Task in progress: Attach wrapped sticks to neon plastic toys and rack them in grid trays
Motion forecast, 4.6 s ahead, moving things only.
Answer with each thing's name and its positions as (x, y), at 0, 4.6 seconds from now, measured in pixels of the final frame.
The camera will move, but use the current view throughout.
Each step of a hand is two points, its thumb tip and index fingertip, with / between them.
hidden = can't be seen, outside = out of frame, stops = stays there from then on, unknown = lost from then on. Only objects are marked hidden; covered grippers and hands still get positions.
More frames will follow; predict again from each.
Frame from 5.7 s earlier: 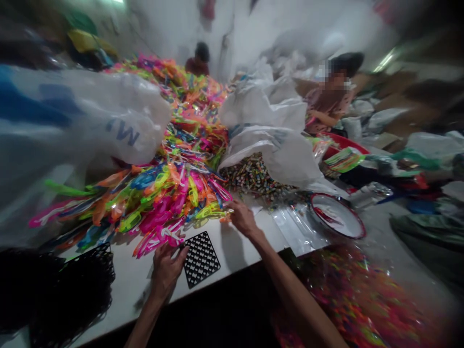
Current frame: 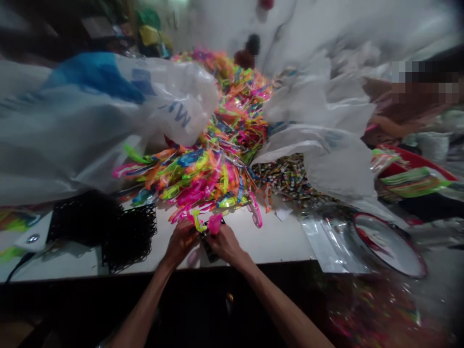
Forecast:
right hand: (209, 237)/(206, 238) (239, 239)/(239, 234)

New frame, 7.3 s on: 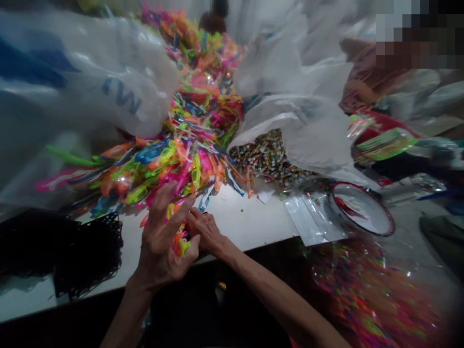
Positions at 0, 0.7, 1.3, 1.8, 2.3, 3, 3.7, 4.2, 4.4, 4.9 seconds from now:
blue plastic toy: (207, 196) (205, 215) (208, 205) (200, 209) hidden hidden hidden hidden hidden hidden
neon orange plastic toy: hidden hidden hidden hidden (222, 174) (213, 204) (202, 204) (181, 228) hidden hidden
left hand: (194, 232)/(198, 200) (183, 246)/(188, 221) (178, 244)/(185, 219) (184, 240)/(191, 213) (183, 235)/(188, 210) (184, 234)/(192, 211) (187, 237)/(192, 209) (188, 235)/(195, 210) (186, 235)/(189, 209) (187, 234)/(195, 211)
right hand: (189, 222)/(185, 221) (221, 208)/(216, 203) (219, 216)/(214, 211) (199, 227)/(196, 228) (219, 194)/(216, 191) (229, 204)/(225, 196) (199, 235)/(200, 232) (199, 228)/(194, 225) (223, 186)/(213, 184) (225, 214)/(221, 210)

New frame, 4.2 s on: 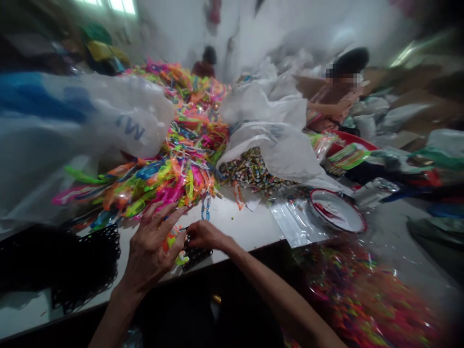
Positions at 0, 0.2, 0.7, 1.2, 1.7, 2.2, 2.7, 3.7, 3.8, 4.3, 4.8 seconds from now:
blue plastic toy: (206, 206) (206, 206) (204, 214) (203, 213) (178, 237) hidden hidden hidden hidden hidden hidden
neon orange plastic toy: hidden hidden hidden hidden hidden (210, 186) (205, 204) (211, 218) (203, 220) hidden hidden
neon pink plastic toy: hidden hidden hidden hidden hidden hidden (214, 194) (214, 194) (214, 194) (214, 194) (217, 208)
left hand: (182, 231)/(187, 208) (180, 232)/(183, 208) (181, 230)/(187, 209) (181, 231)/(187, 208) (183, 232)/(184, 205) (180, 231)/(186, 217) (179, 233)/(186, 218) (178, 238)/(187, 215) (177, 237)/(188, 215) (180, 230)/(186, 211) (179, 230)/(184, 213)
right hand: (192, 234)/(188, 231) (213, 195)/(205, 194) (216, 220)/(213, 217) (212, 233)/(211, 233) (189, 251)/(179, 226) (218, 179)/(212, 177) (225, 199)/(220, 195) (199, 243)/(198, 237) (197, 245)/(194, 234) (202, 224)/(202, 211) (221, 225)/(223, 225)

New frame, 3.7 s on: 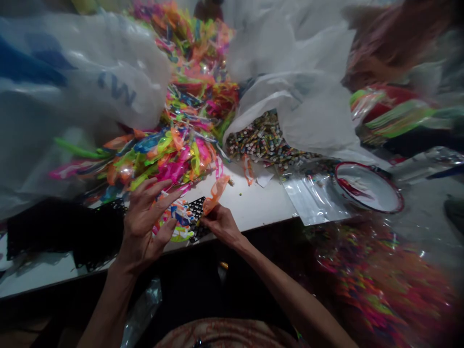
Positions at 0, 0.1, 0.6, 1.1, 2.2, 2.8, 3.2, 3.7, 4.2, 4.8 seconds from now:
neon pink plastic toy: (219, 169) (219, 169) (219, 169) (222, 184) (192, 171) (174, 193) hidden hidden hidden hidden
neon pink plastic toy: hidden hidden hidden hidden hidden hidden (209, 192) (201, 194) (209, 201) (191, 228)
left hand: (174, 215)/(184, 191) (174, 214)/(184, 191) (178, 206)/(182, 187) (176, 207)/(179, 189) (175, 208)/(181, 189) (166, 211)/(172, 189) (172, 208)/(178, 189) (172, 208)/(177, 190) (174, 209)/(176, 190) (184, 209)/(182, 184)
right hand: (203, 218)/(202, 213) (201, 221)/(198, 210) (207, 200)/(207, 187) (228, 202)/(229, 201) (197, 199)/(194, 201) (205, 186)/(197, 183) (225, 207)/(223, 208) (210, 216)/(211, 216) (197, 224)/(200, 227) (196, 238)/(185, 224)

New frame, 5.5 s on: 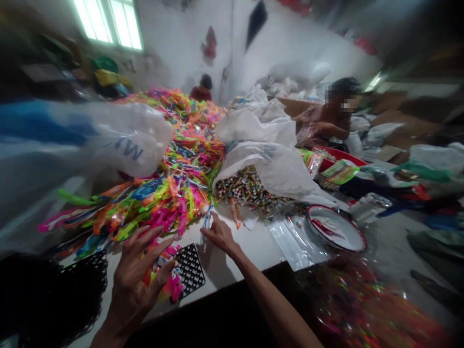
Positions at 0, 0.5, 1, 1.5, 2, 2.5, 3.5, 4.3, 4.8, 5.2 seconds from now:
blue plastic toy: (208, 217) (192, 251) (204, 229) (207, 234) (174, 255) hidden hidden hidden hidden hidden
neon orange plastic toy: hidden hidden hidden hidden hidden (196, 201) (198, 222) hidden hidden hidden
left hand: (168, 259)/(175, 240) (170, 259)/(176, 242) (173, 258)/(179, 241) (173, 256)/(179, 238) (173, 256)/(180, 230) (170, 252)/(178, 231) (173, 250)/(180, 233) unknown
right hand: (204, 230)/(209, 213) (211, 226)/(207, 228) (225, 226)/(221, 227) (191, 255)/(192, 254) (180, 259)/(180, 254) (200, 204)/(198, 200) (217, 231)/(217, 234) unknown

